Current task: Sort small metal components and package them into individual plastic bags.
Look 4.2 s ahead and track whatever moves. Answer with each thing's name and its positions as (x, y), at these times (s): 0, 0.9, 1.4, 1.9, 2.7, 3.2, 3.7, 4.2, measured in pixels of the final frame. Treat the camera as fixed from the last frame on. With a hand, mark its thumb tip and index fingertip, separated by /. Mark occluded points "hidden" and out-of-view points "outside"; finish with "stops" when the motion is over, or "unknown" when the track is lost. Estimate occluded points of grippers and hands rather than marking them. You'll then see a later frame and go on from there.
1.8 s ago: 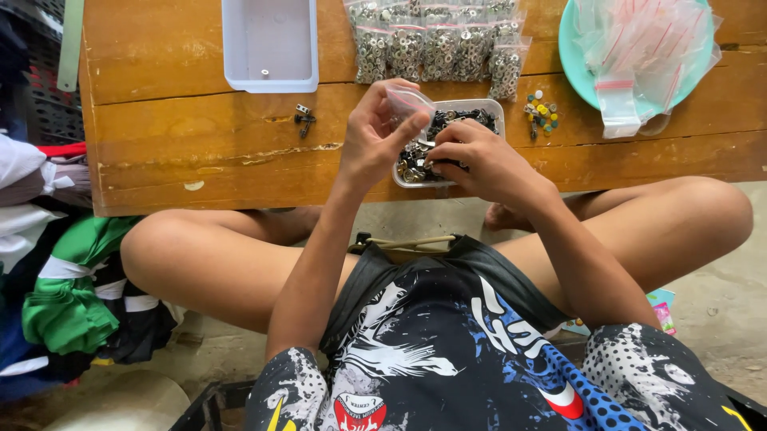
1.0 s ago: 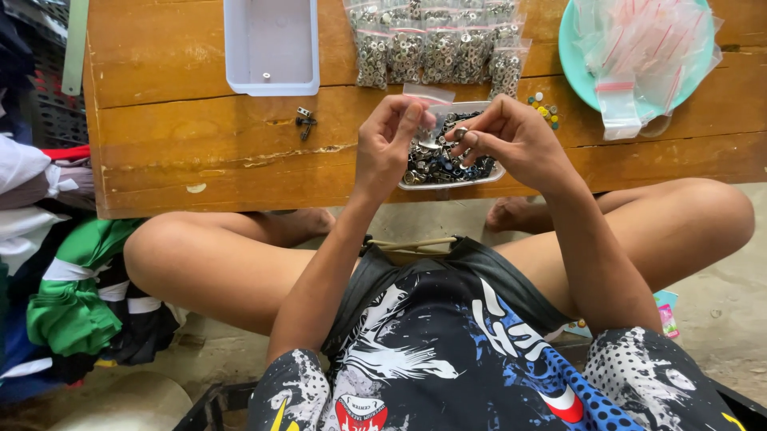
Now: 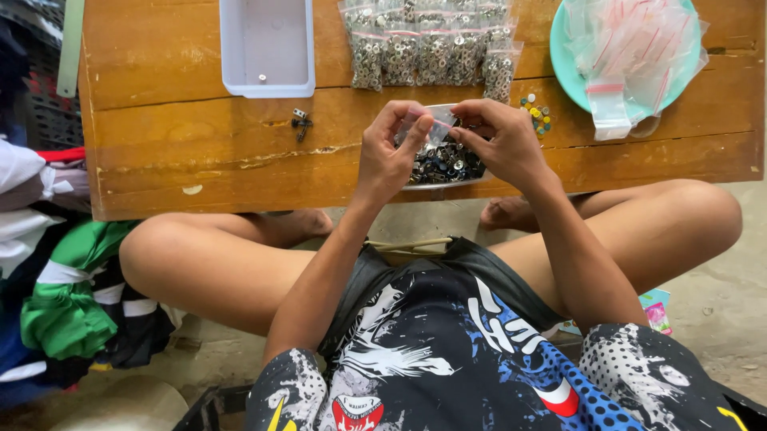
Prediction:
small clear zip bag: (431, 122) (440, 138) (435, 125) (427, 124) (431, 127) (435, 129) (434, 141) (434, 141)
left hand: (432, 119)/(430, 112) (436, 127)/(432, 133) (417, 117)/(425, 126) (412, 113)/(415, 117) (434, 126)/(428, 120) (439, 132)/(443, 128) (439, 138)/(448, 109) (452, 166)/(446, 120)
right hand: (452, 131)/(454, 107) (456, 121)/(457, 102) (453, 124)/(457, 97) (453, 117)/(451, 110) (446, 132)/(444, 115) (443, 142)/(439, 137) (441, 154)/(430, 147) (454, 158)/(446, 159)

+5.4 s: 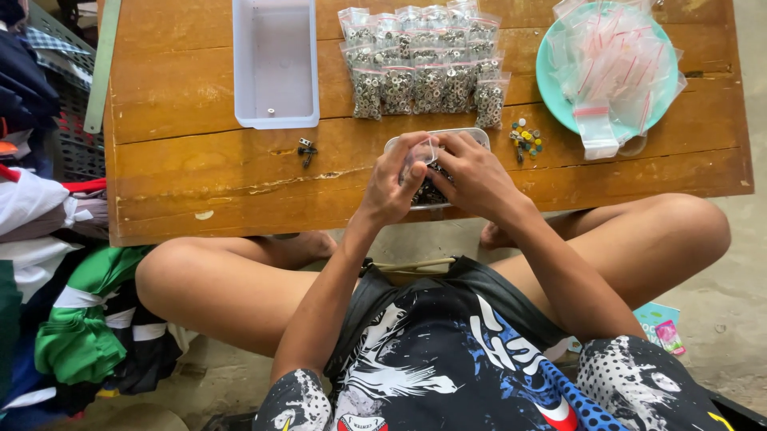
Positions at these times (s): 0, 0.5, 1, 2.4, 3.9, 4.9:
small clear zip bag: (422, 154) (396, 138) stops
left hand: (417, 166)/(431, 137) (389, 148)/(408, 127) (395, 154)/(408, 127) (390, 149)/(407, 127) stops
right hand: (428, 170)/(429, 158) (428, 173)/(434, 169) (419, 165)/(419, 165) (435, 151)/(435, 139) (443, 153)/(446, 141) (447, 148)/(452, 139)

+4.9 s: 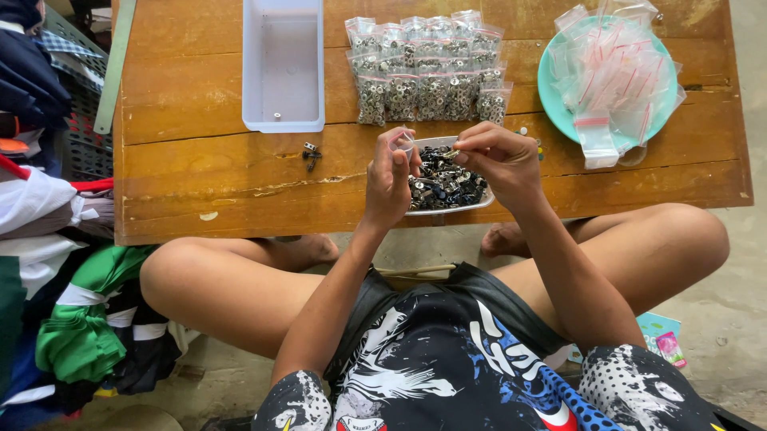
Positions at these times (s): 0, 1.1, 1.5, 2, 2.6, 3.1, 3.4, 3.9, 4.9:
round silver snap button: (455, 150) (525, 91) (520, 103) stops
round silver snap button: hidden hidden hidden hidden hidden (459, 154) hidden hidden (513, 109)
left hand: (398, 156)/(414, 137) (404, 156)/(416, 138) (399, 158)/(417, 139) (398, 156)/(416, 137) (383, 151)/(408, 133) (386, 153)/(410, 135) (392, 152)/(411, 136) (394, 151)/(411, 136) (381, 149)/(409, 135)
right hand: (453, 156)/(457, 147) (524, 94)/(527, 95) (523, 110)/(525, 106) (470, 147)/(459, 142) (414, 208)/(422, 206) (465, 152)/(462, 150) (537, 115)/(541, 120) (518, 115)/(522, 114) (416, 208)/(423, 207)

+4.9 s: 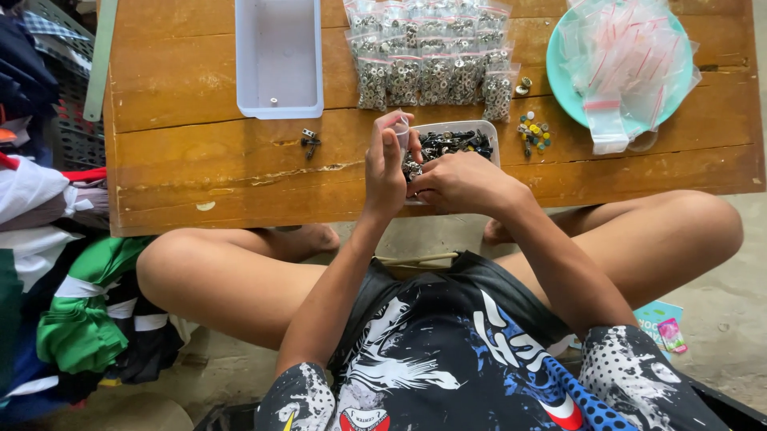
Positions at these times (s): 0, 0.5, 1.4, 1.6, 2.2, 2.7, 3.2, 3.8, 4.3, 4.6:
right hand: (418, 196)/(426, 195) (439, 160)/(437, 155) (445, 176)/(441, 153) (441, 167)/(433, 156) (469, 135)/(458, 126) (460, 149)/(446, 140) (439, 181)/(443, 171) (454, 153)/(450, 144) (432, 175)/(430, 171) (444, 169)/(442, 165)

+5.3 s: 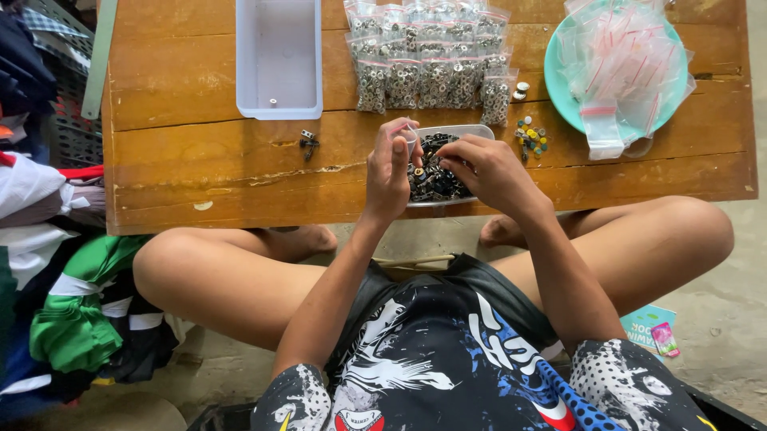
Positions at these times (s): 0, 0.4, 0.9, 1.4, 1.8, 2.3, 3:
left hand: (398, 142)/(419, 128) (400, 141)/(421, 128) (400, 141)/(421, 127) (400, 141)/(420, 127) (401, 142)/(420, 127) (406, 142)/(424, 129) (414, 145)/(426, 132)
right hand: (446, 162)/(438, 155) (451, 151)/(443, 140) (450, 167)/(449, 142) (451, 167)/(445, 154) (465, 145)/(451, 137) (464, 146)/(449, 140) (470, 170)/(472, 160)

